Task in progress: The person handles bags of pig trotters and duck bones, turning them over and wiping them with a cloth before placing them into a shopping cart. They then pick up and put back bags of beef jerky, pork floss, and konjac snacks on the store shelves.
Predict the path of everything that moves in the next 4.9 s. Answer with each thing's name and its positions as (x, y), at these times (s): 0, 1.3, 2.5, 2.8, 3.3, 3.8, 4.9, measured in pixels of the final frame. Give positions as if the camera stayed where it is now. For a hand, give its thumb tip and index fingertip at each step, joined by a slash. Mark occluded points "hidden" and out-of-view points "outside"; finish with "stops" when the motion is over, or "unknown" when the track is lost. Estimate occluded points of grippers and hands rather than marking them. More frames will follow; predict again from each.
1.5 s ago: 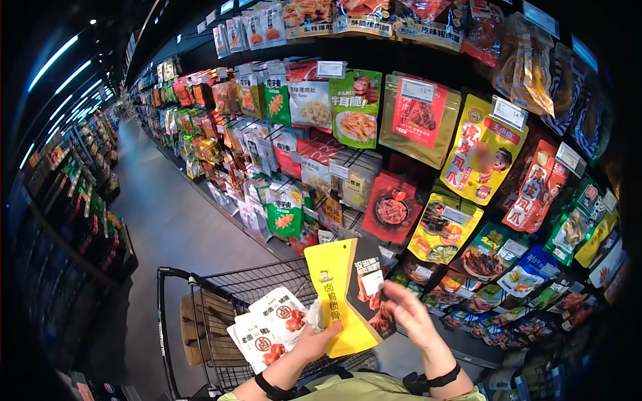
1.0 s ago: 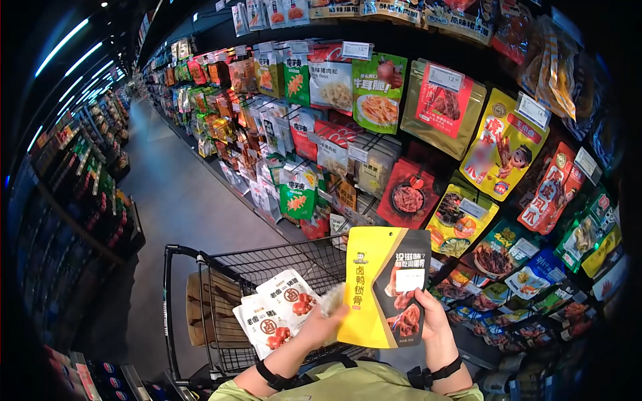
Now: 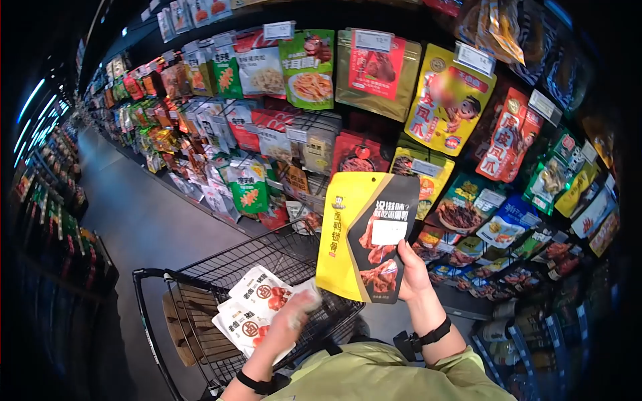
yellow and black duck bone bag: (366, 237) (380, 320) (544, 327) (568, 276) (586, 229) (596, 204) (593, 200)
white wiping cloth: (305, 297) (271, 335) hidden hidden hidden hidden hidden
left hand: (305, 316)/(307, 301) (340, 329)/(347, 311) (557, 310)/(553, 310) (580, 256)/(578, 257) (598, 211)/(595, 208) (604, 188)/(604, 180) (601, 178)/(601, 175)
right hand: (403, 241)/(383, 232) (430, 343)/(400, 332) (553, 333)/(550, 329) (569, 297)/(574, 285) (587, 249)/(591, 241) (598, 223)/(601, 214) (597, 217)/(597, 210)

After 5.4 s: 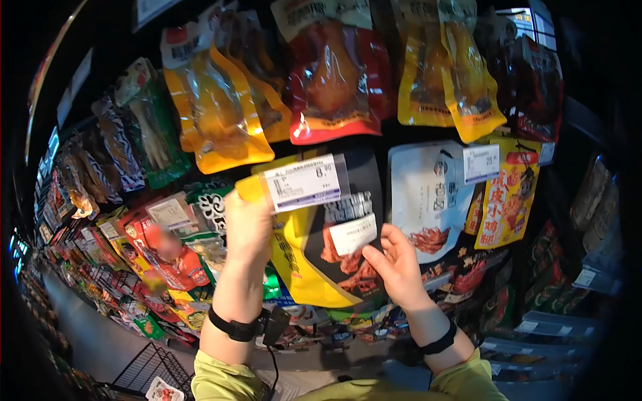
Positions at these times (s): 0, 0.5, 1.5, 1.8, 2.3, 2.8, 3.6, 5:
yellow and black duck bone bag: (319, 233) (322, 233) (323, 221) (325, 205) (319, 223) stops
left hand: (282, 185)/(282, 176) (289, 189)/(283, 175) (277, 187)/(270, 172) (291, 185)/(284, 173) (302, 277)/(297, 260) (322, 380)/(320, 375) outside outside
right hand: (365, 250)/(367, 233) (368, 246)/(367, 232) (368, 236)/(370, 224) (362, 230)/(365, 219) (409, 325)/(405, 316) (442, 351)/(438, 347) outside unknown

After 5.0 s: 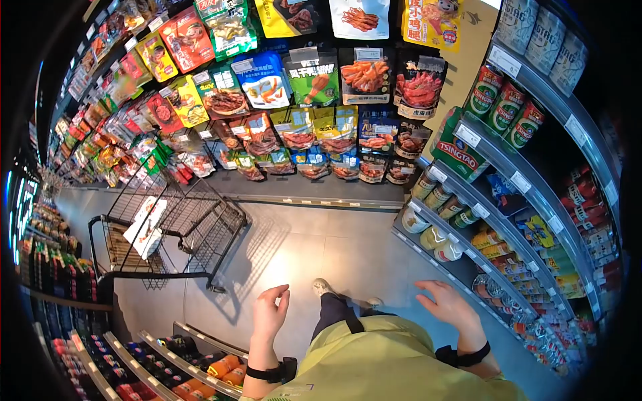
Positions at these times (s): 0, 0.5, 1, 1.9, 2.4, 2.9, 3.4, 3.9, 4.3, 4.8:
left hand: (286, 294)/(286, 289) (303, 332)/(301, 326) (316, 338)/(315, 335) unknown
right hand: (421, 298)/(420, 285) (432, 314)/(429, 302) (437, 319)/(435, 305) unknown

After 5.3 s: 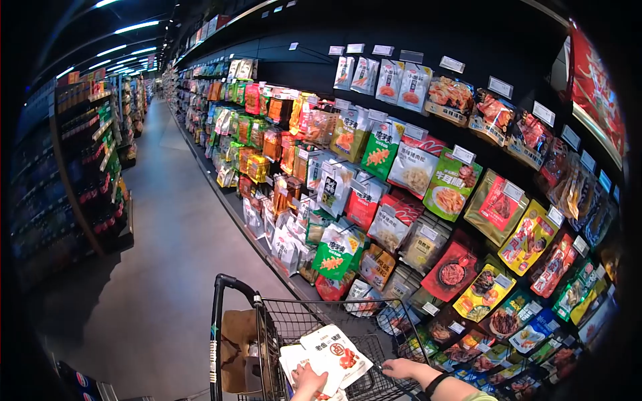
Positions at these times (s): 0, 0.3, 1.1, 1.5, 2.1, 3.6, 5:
white wiping cloth: (325, 373) (325, 373) (325, 373) (325, 375) (334, 370) hidden (425, 329)
white pig trotter bag: (339, 352) (339, 352) (338, 350) (336, 349) (357, 342) (407, 346) (437, 345)
white pig trotter bag: (300, 362) (300, 362) (307, 380) (308, 380) (316, 370) (382, 353) (490, 360)
white pig trotter bag: hidden hidden (289, 370) (290, 368) hidden (356, 358) (430, 358)
left hand: (328, 375)/(308, 364) (328, 375)/(308, 365) (303, 378)/(285, 375) (302, 381)/(299, 379) (324, 377)/(322, 375) (351, 379)/(348, 364) (423, 338)/(422, 330)
right hand: (383, 373)/(384, 367) (373, 372)/(374, 366) (350, 369)/(358, 355) (351, 362)/(362, 355) (371, 351)/(371, 349) (421, 357)/(424, 358) (446, 356)/(446, 357)

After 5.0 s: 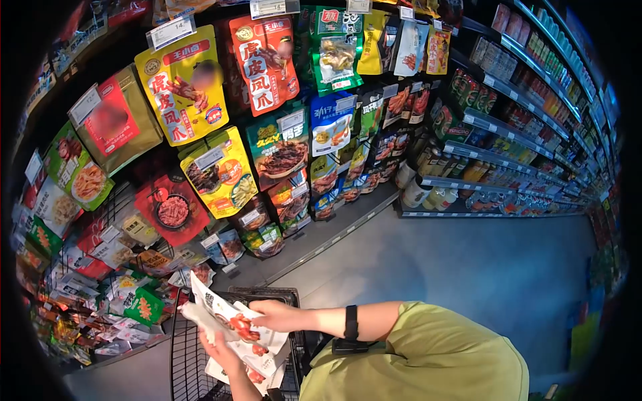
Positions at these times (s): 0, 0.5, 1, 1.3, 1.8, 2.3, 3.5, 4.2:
white wiping cloth: (207, 321) (211, 334) (238, 349) (194, 340) (190, 348) (188, 369) (232, 379) hidden
white pig trotter bag: (233, 321) (223, 332) (211, 316) (221, 347) (232, 359) (206, 333) (197, 307) (219, 360)
left hand: (217, 333)/(208, 325) (235, 348)/(219, 331) (260, 367)/(244, 350) (229, 367)/(204, 352) (197, 359)/(191, 348) (178, 381)/(170, 367) (205, 386)/(207, 370) (183, 381)/(186, 361)
right hand: (252, 323)/(254, 318) (232, 339)/(240, 340) (229, 312)/(225, 315) (226, 337)/(224, 338) (234, 351)/(224, 349) (222, 327)/(223, 332) (223, 291)/(213, 296) (238, 362)/(230, 359)

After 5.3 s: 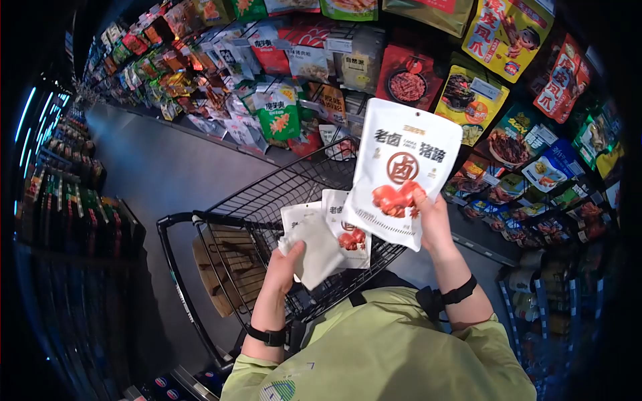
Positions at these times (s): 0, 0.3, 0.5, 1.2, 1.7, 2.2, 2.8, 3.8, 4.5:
white wiping cloth: (314, 249) (321, 262) (342, 254) (352, 227) hidden hidden hidden hidden hidden
white pig trotter bag: (403, 174) (405, 182) (395, 184) (283, 204) (295, 201) (294, 202) (297, 206) (300, 214) (373, 260)
left hand: (302, 243)/(306, 239) (312, 255)/(312, 252) (319, 250)/(305, 235) (292, 276)/(300, 233) (295, 290)/(309, 232) unknown
right hand: (415, 190)/(412, 182) (420, 193)/(415, 185) (409, 196)/(404, 188) (368, 203)/(359, 183) (355, 238)/(342, 201) (356, 236)/(342, 201) (352, 240)/(339, 206) (347, 261)/(339, 222) (402, 276)/(395, 261)

